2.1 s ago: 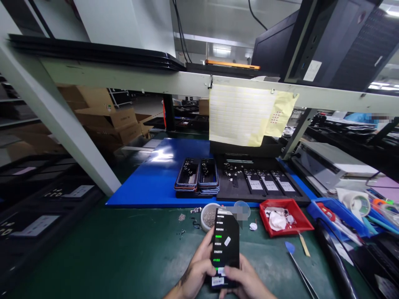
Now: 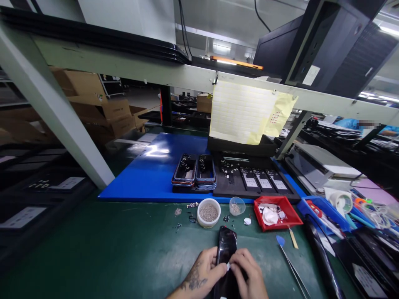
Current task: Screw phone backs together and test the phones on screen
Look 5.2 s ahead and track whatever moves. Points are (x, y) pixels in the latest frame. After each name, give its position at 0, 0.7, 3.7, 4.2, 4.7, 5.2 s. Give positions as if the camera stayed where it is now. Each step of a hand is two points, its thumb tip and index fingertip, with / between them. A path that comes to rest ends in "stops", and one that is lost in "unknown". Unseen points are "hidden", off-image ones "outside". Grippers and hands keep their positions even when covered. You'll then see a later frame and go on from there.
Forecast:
left hand: (227, 269)/(231, 266) (225, 270)/(229, 266) (221, 266)/(226, 263) (221, 265)/(226, 265) (221, 257)/(224, 266) (221, 259)/(226, 244)

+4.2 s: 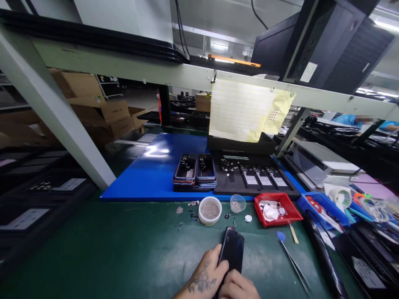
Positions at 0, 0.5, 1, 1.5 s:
left hand: (223, 261)/(228, 261) (223, 253)/(227, 261) (223, 254)/(228, 241) (225, 255)/(232, 239)

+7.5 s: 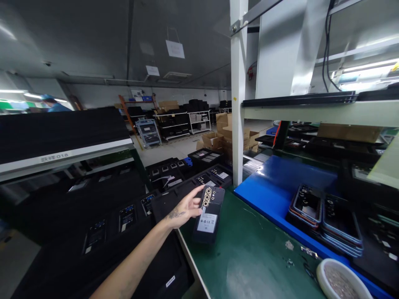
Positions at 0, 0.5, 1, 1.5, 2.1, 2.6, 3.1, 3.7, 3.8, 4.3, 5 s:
open-backed phone with white battery label: (208, 214) (265, 289) outside outside outside stops
left hand: (204, 211)/(205, 186) (260, 280)/(272, 243) outside outside outside outside outside outside outside outside outside

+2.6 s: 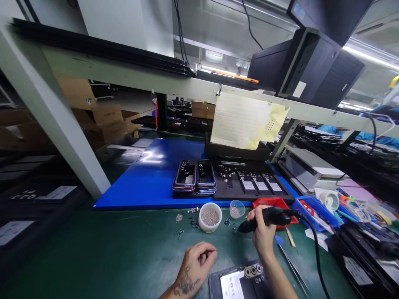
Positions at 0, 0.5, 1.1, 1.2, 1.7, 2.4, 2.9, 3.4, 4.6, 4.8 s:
black corded electric screwdriver: (268, 218) (268, 219) (271, 225) (268, 228) (270, 223) (279, 233) (316, 264) (321, 276) (319, 276) (307, 272)
left hand: (215, 252)/(217, 257) (214, 253)/(216, 258) (217, 255)/(220, 252) (218, 257)/(220, 252) (215, 254)/(219, 258) (216, 259)/(220, 261) (217, 256)/(219, 260) (217, 256)/(219, 260) (220, 258)/(225, 262) (225, 273)/(231, 276)
right hand: (257, 207)/(258, 212) (258, 207)/(258, 212) (267, 211)/(261, 219) (264, 214)/(257, 221) (259, 210)/(260, 217) (270, 219)/(265, 226) outside/(297, 251) outside/(306, 263) outside/(303, 263) (356, 295)/(293, 260)

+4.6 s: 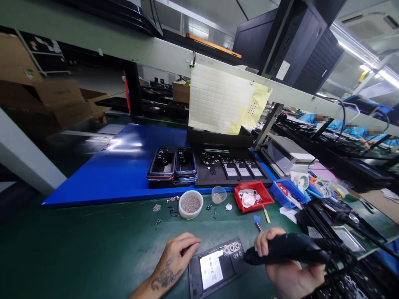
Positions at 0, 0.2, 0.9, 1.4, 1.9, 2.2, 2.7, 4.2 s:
black corded electric screwdriver: (286, 249) (276, 248) (256, 251) (256, 251) (259, 252) (280, 245) (281, 244) (256, 252)
left hand: (198, 244)/(204, 246) (203, 256)/(210, 258) (205, 264)/(210, 269) (206, 264)/(211, 268) (205, 262)/(212, 263) (201, 253)/(203, 257) (201, 252)/(204, 255) (205, 268)/(207, 270)
right hand: (323, 264)/(274, 239) (315, 262)/(265, 239) (293, 262)/(246, 244) (295, 262)/(247, 244) (296, 261)/(248, 243) (309, 254)/(267, 235) (309, 250)/(269, 233) (243, 244)/(239, 249)

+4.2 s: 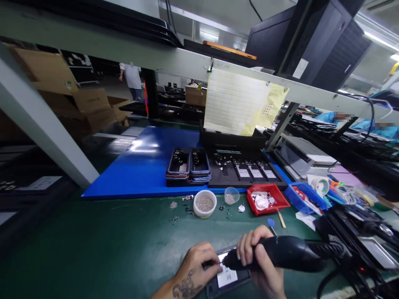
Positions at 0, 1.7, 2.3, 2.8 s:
black corded electric screwdriver: (274, 253) (243, 260) (241, 270) hidden
left hand: (220, 266)/(221, 268) (207, 249)/(212, 248) (209, 250)/(212, 253) (208, 250)/(212, 254)
right hand: (261, 245)/(256, 249) (217, 263)/(222, 262) (210, 268)/(218, 268) unknown

